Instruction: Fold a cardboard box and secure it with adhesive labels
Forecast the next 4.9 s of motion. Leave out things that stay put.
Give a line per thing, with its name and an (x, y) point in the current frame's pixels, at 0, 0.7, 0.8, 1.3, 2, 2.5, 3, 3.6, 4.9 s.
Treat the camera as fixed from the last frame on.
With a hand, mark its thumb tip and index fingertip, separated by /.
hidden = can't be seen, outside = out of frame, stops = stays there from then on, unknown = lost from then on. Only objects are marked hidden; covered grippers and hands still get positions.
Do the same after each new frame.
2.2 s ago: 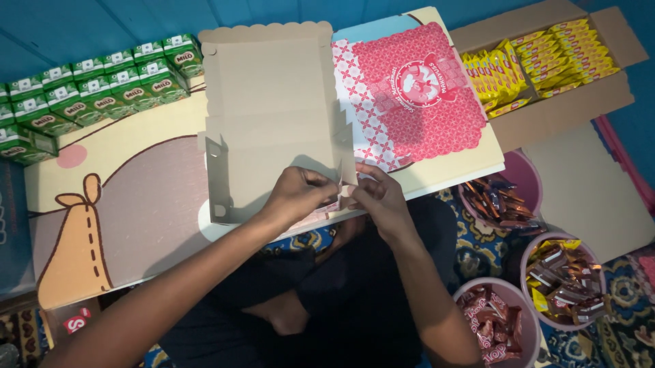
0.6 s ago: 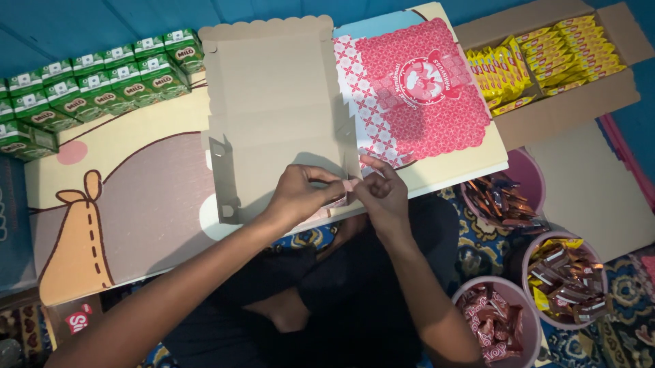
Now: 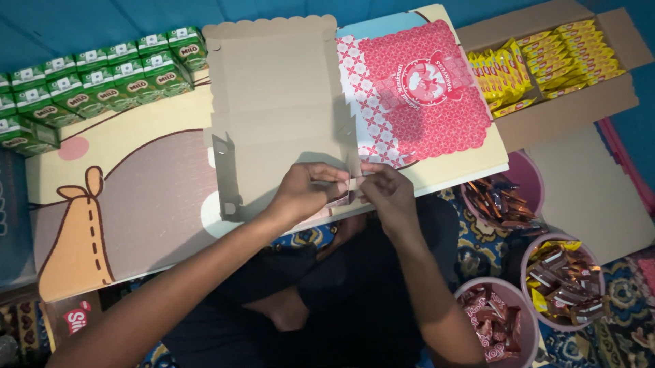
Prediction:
left hand: (346, 188)/(348, 177) (341, 192)/(348, 177) (342, 193)/(347, 179) (343, 192)/(345, 178) (260, 230)/(216, 210) (262, 220)/(225, 196) (282, 221)/(217, 170) (283, 218)/(216, 164) (202, 167)/(218, 122)
right hand: (359, 181)/(362, 167) (350, 182)/(355, 172) (356, 183)/(357, 172) (361, 196)/(357, 171) (335, 211)/(362, 166) (335, 201)/(350, 165) (335, 205)/(359, 151) (328, 204)/(353, 158) (379, 138)/(346, 108)

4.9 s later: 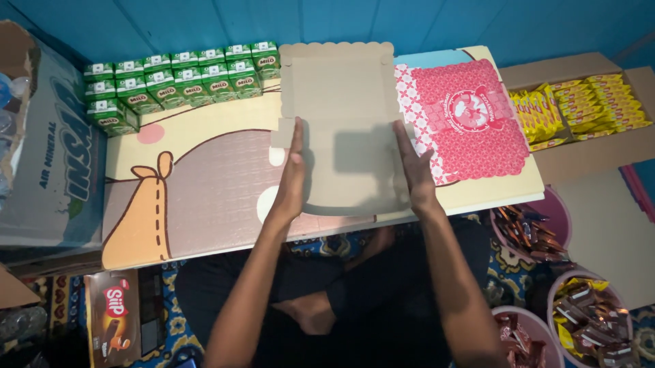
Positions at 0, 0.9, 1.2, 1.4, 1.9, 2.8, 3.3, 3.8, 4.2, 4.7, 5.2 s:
pink patterned cardboard box with scalloped lid: (344, 131) (346, 131) (346, 130) (345, 130) (345, 131) (361, 171) (354, 168) (351, 158) (355, 155) stops
left hand: (290, 155)/(297, 121) (339, 217)/(290, 170) (338, 209)/(294, 170) (339, 213)/(290, 169) (335, 211)/(291, 171) (355, 271)/(313, 235) (314, 287)/(287, 254) (318, 220)/(280, 195) (320, 201)/(273, 172) (276, 162)/(270, 157) (287, 160)/(286, 154)
right hand: (437, 151)/(402, 124) (371, 219)/(406, 177) (371, 207)/(403, 169) (374, 210)/(407, 172) (370, 206)/(403, 171) (414, 257)/(436, 237) (458, 230)/(467, 212) (336, 165)/(331, 147) (316, 164)/(307, 145) (431, 124)/(435, 123) (411, 145)/(417, 145)

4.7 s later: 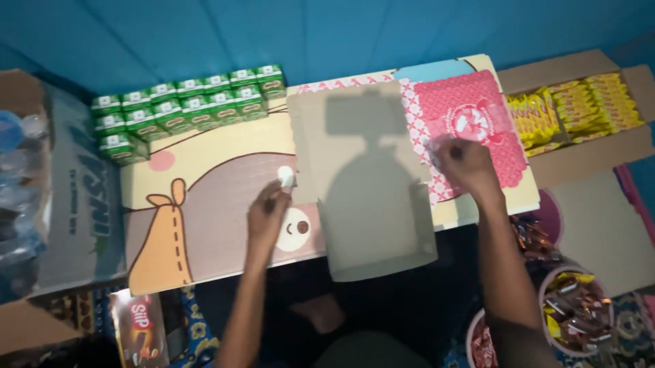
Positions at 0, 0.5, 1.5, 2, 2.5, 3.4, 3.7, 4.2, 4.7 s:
pink patterned cardboard box with scalloped lid: (362, 182) (360, 177) (363, 176) (363, 178) (361, 163) (350, 133) stops
left hand: (287, 193)/(280, 184) (297, 187)/(295, 179) (324, 187)/(311, 168) (315, 178)/(313, 169) (310, 173)/(307, 160) (299, 146)/(297, 128) (300, 153)/(293, 130) (304, 144)/(296, 131) (293, 141)/(303, 141)
right hand: (433, 149)/(436, 145) (413, 168)/(419, 165) (404, 168)/(402, 163) (417, 163)/(406, 159) (415, 155)/(409, 151) (417, 125)/(396, 128) (418, 125)/(397, 132) (410, 127)/(392, 131) (412, 125)/(391, 129)

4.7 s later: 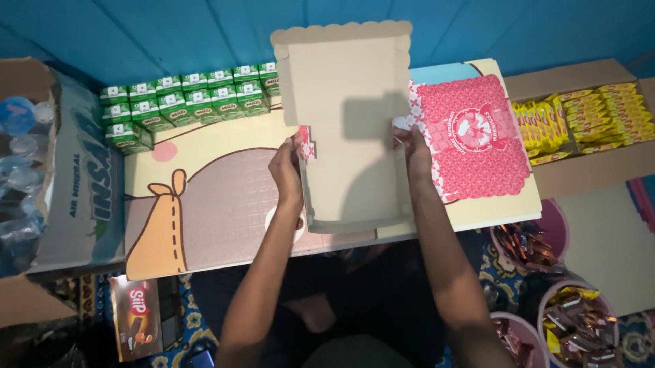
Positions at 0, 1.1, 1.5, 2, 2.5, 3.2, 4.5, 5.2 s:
pink patterned cardboard box with scalloped lid: (350, 131) (358, 184) (359, 182) (354, 179) (352, 187) (353, 186) (348, 186) (348, 182)
left hand: (291, 138)/(302, 139) (268, 143)/(306, 149) (268, 143)/(304, 149) (270, 142)/(304, 147) (297, 226)/(277, 176) (352, 223)/(297, 188) (343, 225)/(311, 204) (306, 178)/(287, 169)
right hand: (414, 128)/(392, 131) (428, 131)/(400, 144) (441, 130)/(417, 134) (377, 228)/(388, 173) (382, 177)/(368, 159) (379, 186)/(365, 166) (367, 210)/(357, 186) (358, 145)/(348, 133)

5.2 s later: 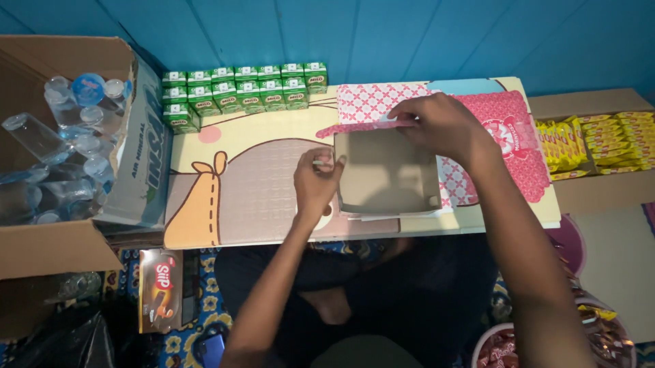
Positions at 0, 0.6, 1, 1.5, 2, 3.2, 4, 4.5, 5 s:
pink patterned cardboard box with scalloped lid: (387, 167) (389, 148) (388, 138) (391, 140) (391, 143) (396, 157) stops
left hand: (346, 162)/(329, 154) (334, 158)/(336, 154) (339, 158)/(337, 155) (342, 159)/(339, 155) (340, 164)/(335, 158) (336, 170)/(331, 163) stops
right hand: (401, 131)/(393, 120) (400, 84)/(404, 75) (367, 102)/(373, 92) (338, 139)/(346, 151) (340, 149)/(341, 152) (344, 160)/(347, 160) (342, 160)/(346, 165) (341, 164)/(345, 165) (343, 165)/(346, 168)

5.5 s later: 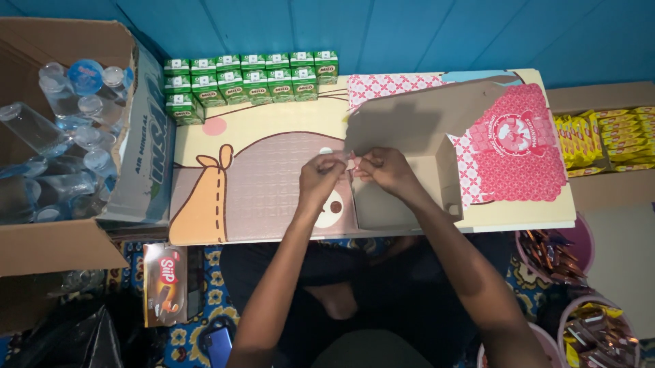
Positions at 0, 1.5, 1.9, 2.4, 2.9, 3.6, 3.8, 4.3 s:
right hand: (354, 161)/(357, 163) (351, 165)/(353, 161) (351, 164)/(353, 161) (355, 160)/(353, 162) (353, 160)/(349, 163) (349, 160)/(346, 158) stops

